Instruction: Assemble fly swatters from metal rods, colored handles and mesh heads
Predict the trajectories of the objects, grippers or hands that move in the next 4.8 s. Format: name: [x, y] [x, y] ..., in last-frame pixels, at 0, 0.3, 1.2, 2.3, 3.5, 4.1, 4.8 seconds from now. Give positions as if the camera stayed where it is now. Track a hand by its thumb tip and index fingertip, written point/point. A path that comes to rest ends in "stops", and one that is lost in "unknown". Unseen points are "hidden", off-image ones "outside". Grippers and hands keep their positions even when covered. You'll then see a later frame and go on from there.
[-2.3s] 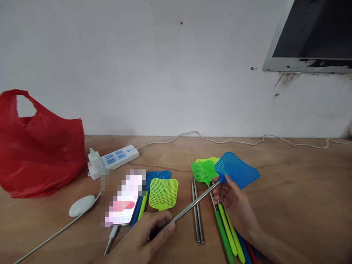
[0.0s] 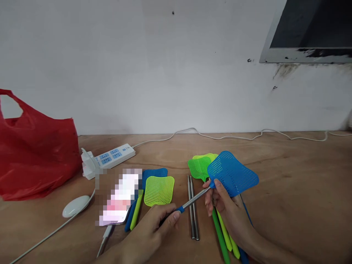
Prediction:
blue fly swatter: [209, 188] [211, 188] [213, 185] [193, 186] [208, 178] [206, 178] [202, 176]
pile of colored fly swatters: [219, 214] [219, 214] [219, 214] [219, 214] [224, 203] stops
left hand: [183, 212]/[177, 231] [184, 210]/[179, 226] [179, 202]/[176, 215] [172, 210]/[176, 219] [172, 212]/[176, 221] [173, 212]/[178, 220] [175, 214]/[174, 186]
right hand: [216, 181]/[205, 188] [216, 181]/[206, 189] [210, 175]/[210, 186] [200, 194]/[198, 186] [208, 187]/[207, 169] [210, 185]/[205, 166] [207, 187]/[199, 182]

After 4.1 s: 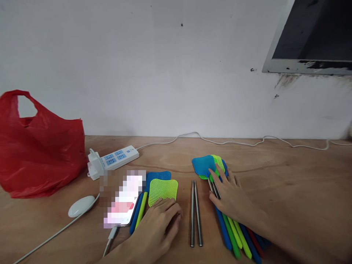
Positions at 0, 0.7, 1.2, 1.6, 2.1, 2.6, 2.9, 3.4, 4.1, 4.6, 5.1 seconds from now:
blue fly swatter: [209, 182] [206, 180] [206, 181] [205, 179] [201, 182] stops
yellow-green mesh head: [163, 191] [164, 192] [170, 191] [173, 189] [173, 189] [176, 187] stops
yellow-green handle: [141, 209] [141, 209] [141, 209] [141, 209] hidden hidden hidden [169, 201] [165, 206] [164, 205] [166, 203]
metal rod: [198, 215] [198, 215] [198, 215] [198, 215] [198, 215] [197, 215] [197, 216] [202, 219] [210, 212] [205, 188] [204, 188]
pile of colored fly swatters: [228, 207] [228, 204] [228, 205] [225, 198] stops
left hand: [178, 215]/[182, 223] [179, 217]/[178, 189] [182, 222]/[180, 194] [181, 216]/[180, 188] [157, 202]/[169, 189] [166, 196]/[172, 191] [172, 201]/[176, 200] [172, 202]/[175, 201] [172, 204]/[174, 207] [170, 208]/[178, 206] [174, 205]/[181, 206]
right hand: [213, 190]/[209, 170] [210, 191]/[202, 186] [209, 190]/[202, 186] [208, 193]/[200, 190] [203, 205]/[198, 206] [203, 204]/[197, 207] [205, 209]/[197, 209] [200, 208]/[204, 205] [205, 200]/[212, 205] [209, 183]/[204, 185] [210, 184]/[204, 189]

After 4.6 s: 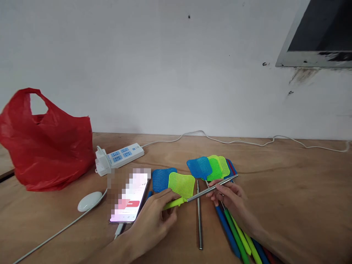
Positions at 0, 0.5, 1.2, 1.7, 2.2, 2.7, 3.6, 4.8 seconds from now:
yellow-green mesh head: [181, 186] [181, 186] [181, 186] [181, 186] [181, 186] [181, 186] [181, 194] [180, 206]
yellow-green handle: [170, 205] [172, 204] [174, 206] [176, 211] [179, 213] [188, 208] [244, 231] [244, 234]
metal rod: [212, 188] [212, 189] [213, 189] [211, 192] [204, 198] [211, 190] [227, 194] [223, 197]
left hand: [176, 207]/[184, 206] [179, 205]/[186, 205] [182, 207]/[184, 202] [184, 209]/[185, 210] [186, 214]/[186, 216] [184, 214]/[183, 218] [176, 203]/[181, 190] [183, 235]/[177, 196]
right hand: [216, 184]/[211, 185] [218, 184]/[212, 189] [218, 186]/[213, 187] [223, 181]/[217, 184] [214, 189]/[207, 191] [225, 178]/[217, 182] [221, 179]/[220, 196] [216, 183]/[217, 201]

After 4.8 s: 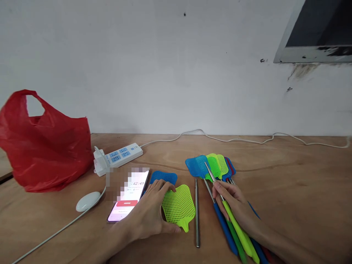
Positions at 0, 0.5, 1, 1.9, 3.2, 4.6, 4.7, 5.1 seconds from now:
yellow-green mesh head: [178, 205] [180, 194] [181, 199] [177, 202] [169, 178] [230, 169] [235, 173] [232, 173]
yellow-green handle: [239, 232] [239, 231] [239, 231] [238, 230] [250, 244] [192, 222] [186, 212] [172, 225]
metal rod: [220, 195] [220, 195] [220, 195] [220, 195] [211, 213] [210, 195] [207, 193] [196, 202]
blue mesh head: [164, 178] [163, 177] [164, 178] [157, 180] [160, 188] stops
left hand: [181, 234]/[175, 195] [178, 217]/[178, 183] [179, 221]/[179, 185] [180, 226]/[182, 185] [174, 191]/[166, 168] [172, 186]/[171, 194] [178, 192]/[176, 206] [188, 216]/[179, 226]
right hand: [213, 182]/[214, 199] [213, 182]/[214, 200] [212, 182]/[214, 200] [213, 181]/[210, 195] [203, 208]/[194, 203] [213, 187]/[210, 186] [213, 185]/[210, 187] [212, 184]/[205, 189]

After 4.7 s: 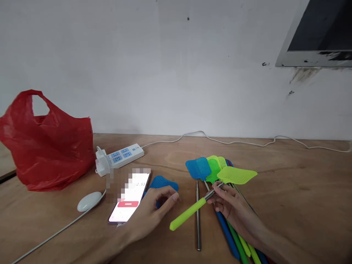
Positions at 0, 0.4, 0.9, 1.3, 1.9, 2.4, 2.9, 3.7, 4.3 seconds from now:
yellow-green mesh head: [237, 175] [234, 176] [232, 182] [240, 180] [244, 173] [244, 173] [237, 180] [237, 176] [242, 168]
yellow-green handle: [188, 214] [174, 227] [160, 247] [164, 237] [168, 223] [172, 214] [173, 217] [182, 215] [190, 226]
metal rod: [209, 195] [198, 204] [194, 211] [196, 209] [198, 202] [199, 198] [195, 204] [198, 202] [210, 200]
left hand: [179, 194]/[177, 208] [190, 218]/[180, 228] [194, 221]/[180, 232] [191, 217]/[181, 231] [189, 213]/[182, 226] [186, 210]/[178, 225] [188, 213]/[178, 228] [188, 215]/[176, 232] [191, 216]/[187, 233]
right hand: [215, 187]/[212, 189] [214, 186]/[207, 191] [208, 195]/[207, 198] [216, 191]/[213, 192] [220, 185]/[219, 188] [230, 178]/[219, 183] [220, 187]/[208, 191] [223, 184]/[211, 188] [219, 187]/[211, 194]

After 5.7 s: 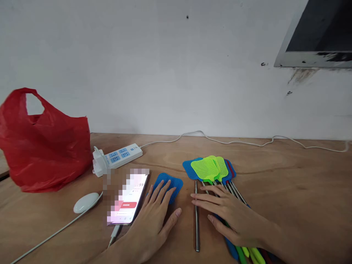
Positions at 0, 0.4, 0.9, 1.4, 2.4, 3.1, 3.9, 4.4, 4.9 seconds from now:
metal rod: [197, 217] [199, 218] [199, 218] [199, 217] [198, 217] [204, 219] [211, 222] [217, 225] [206, 196]
blue handle: hidden hidden hidden [163, 211] [170, 215] [176, 212] [176, 213] [176, 214] [177, 216]
blue mesh head: [168, 188] [175, 187] stops
left hand: [180, 212]/[179, 189] [171, 199]/[175, 183] [171, 197]/[171, 176] [171, 200]/[174, 182] [171, 214]/[173, 214] [176, 215]/[177, 216] [175, 217]/[177, 217] [176, 216]/[177, 218] [177, 219]/[179, 219]
right hand: [213, 218]/[191, 204] [208, 218]/[196, 212] [207, 217]/[197, 211] [208, 217]/[197, 211] [208, 215]/[197, 211] [206, 206]/[199, 208] [202, 201]/[210, 205] [210, 207]/[219, 215] [204, 175]/[207, 183]

